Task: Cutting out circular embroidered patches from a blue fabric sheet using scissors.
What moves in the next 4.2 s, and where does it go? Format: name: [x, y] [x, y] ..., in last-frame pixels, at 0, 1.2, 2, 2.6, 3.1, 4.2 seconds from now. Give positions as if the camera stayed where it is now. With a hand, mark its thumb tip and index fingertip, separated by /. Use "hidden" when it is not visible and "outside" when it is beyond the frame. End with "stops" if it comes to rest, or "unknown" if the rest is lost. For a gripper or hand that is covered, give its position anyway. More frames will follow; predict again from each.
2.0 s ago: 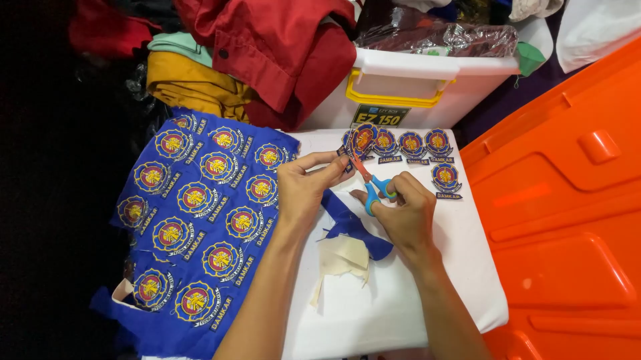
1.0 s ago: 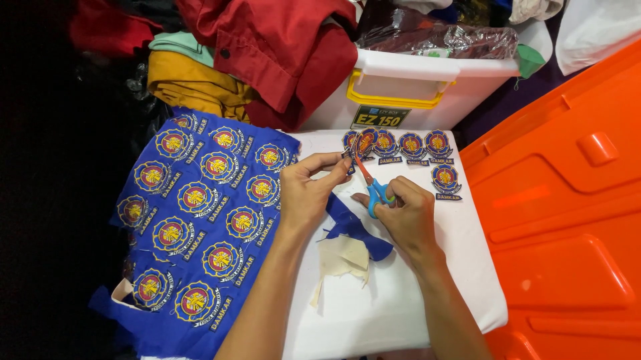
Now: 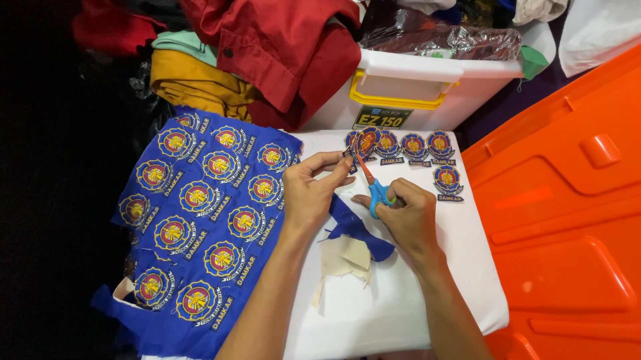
embroidered DAMKAR patch: [363, 147] [359, 141] [362, 149] [359, 151] [359, 151] [345, 143]
right hand: [376, 200]/[391, 211] [372, 193]/[393, 199] [366, 196]/[390, 197] [357, 199]/[390, 198] [371, 201]/[386, 201] [366, 216]/[380, 225]

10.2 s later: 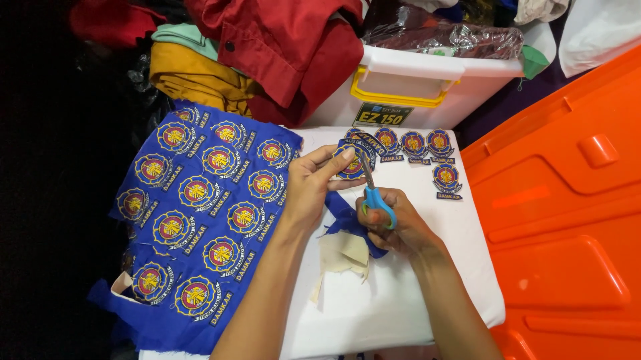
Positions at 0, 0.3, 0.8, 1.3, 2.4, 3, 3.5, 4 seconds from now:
blue-handled scissors: [373, 194] [371, 193] [371, 193] [373, 194] [391, 190] [400, 185] stops
embroidered DAMKAR patch: [355, 157] [355, 157] [355, 160] [353, 160] [360, 163] [375, 174] stops
left hand: [354, 150]/[357, 147] [355, 150]/[357, 150] [357, 152]/[356, 154] [351, 152]/[349, 151] [360, 158]/[354, 142] [373, 170]/[375, 159] [372, 173]/[370, 167] [368, 174]/[366, 172]
right hand: [361, 211]/[373, 215] [359, 213]/[370, 216] [355, 216]/[370, 215] [364, 213]/[376, 217] [366, 187]/[395, 199] [379, 178]/[403, 194] stops

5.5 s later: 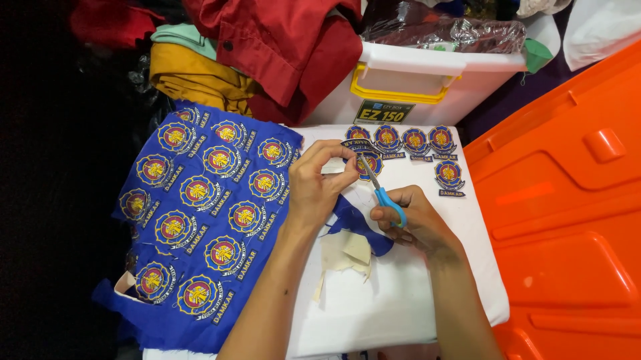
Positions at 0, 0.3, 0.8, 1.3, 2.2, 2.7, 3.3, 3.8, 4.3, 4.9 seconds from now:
blue-handled scissors: [382, 193] [399, 189] [380, 229] [416, 174] [400, 176] [402, 176] [401, 190] [385, 198] stops
embroidered DAMKAR patch: [365, 161] [361, 156] [360, 150] [383, 170] [377, 167] [378, 170] [372, 165] [369, 163] stops
left hand: [355, 157]/[352, 155] [349, 155]/[347, 151] [355, 154]/[352, 147] [371, 169]/[368, 160] [371, 166]/[369, 159] [371, 169]/[369, 161] [366, 165]/[361, 159] stops
right hand: [368, 213]/[385, 229] [382, 209]/[397, 219] [376, 274]/[383, 258] [386, 172]/[401, 175] [375, 178]/[398, 195] [380, 176]/[404, 195] [376, 212]/[397, 220] [371, 223]/[392, 233] stops

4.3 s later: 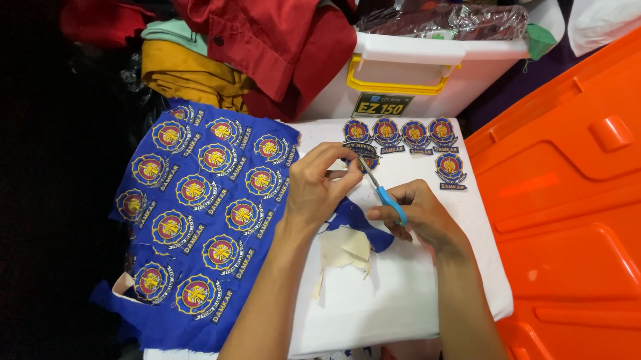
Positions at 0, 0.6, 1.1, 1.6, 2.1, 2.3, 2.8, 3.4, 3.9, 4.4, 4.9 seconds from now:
blue-handled scissors: [382, 191] [382, 191] [382, 191] [381, 191] [417, 168] [417, 164] [444, 154] [420, 162] [406, 165] [412, 163] [417, 163]
embroidered DAMKAR patch: [362, 157] [361, 156] [362, 156] [363, 156] [367, 160] [378, 168] [402, 151] [376, 161] [362, 157] [350, 152] [354, 151]
left hand: [355, 161]/[354, 158] [356, 160]/[356, 159] [356, 161]/[357, 160] [358, 162]/[356, 160] [360, 162]/[356, 159] [371, 175]/[371, 167] [375, 201]/[370, 189] [367, 163]/[365, 151] [353, 155]/[353, 139] [344, 153]/[348, 132] [350, 149]/[347, 130]
right hand: [366, 217]/[389, 229] [367, 215]/[390, 226] [367, 215]/[392, 228] [367, 215]/[395, 226] [385, 179]/[397, 188] [387, 173]/[406, 186] [412, 154]/[431, 170] [385, 166]/[399, 175] [375, 183]/[389, 186] [379, 175]/[398, 188] [384, 170]/[398, 180]

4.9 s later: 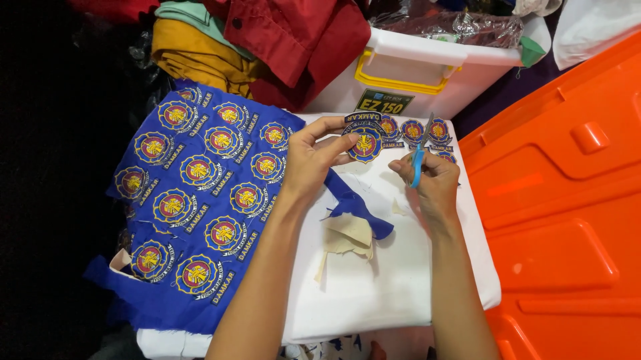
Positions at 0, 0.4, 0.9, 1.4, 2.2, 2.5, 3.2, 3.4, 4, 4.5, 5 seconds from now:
blue-handled scissors: [420, 155] [427, 155] [423, 159] [424, 159] [383, 177] [382, 175] stops
embroidered DAMKAR patch: [363, 139] [367, 141] [374, 152] [367, 161] [354, 145] [355, 149] [354, 147] [351, 144] stops
left hand: [360, 136]/[357, 119] [362, 145]/[353, 128] [375, 162]/[370, 137] [384, 164]/[380, 148] [371, 142]/[363, 127] [371, 146]/[362, 130] [370, 142]/[360, 125] [365, 138]/[354, 122] stops
right hand: [388, 160]/[400, 171] [396, 165]/[400, 170] [390, 163]/[398, 161] [390, 161]/[399, 159] [363, 197]/[375, 202] [362, 196]/[375, 201] stops

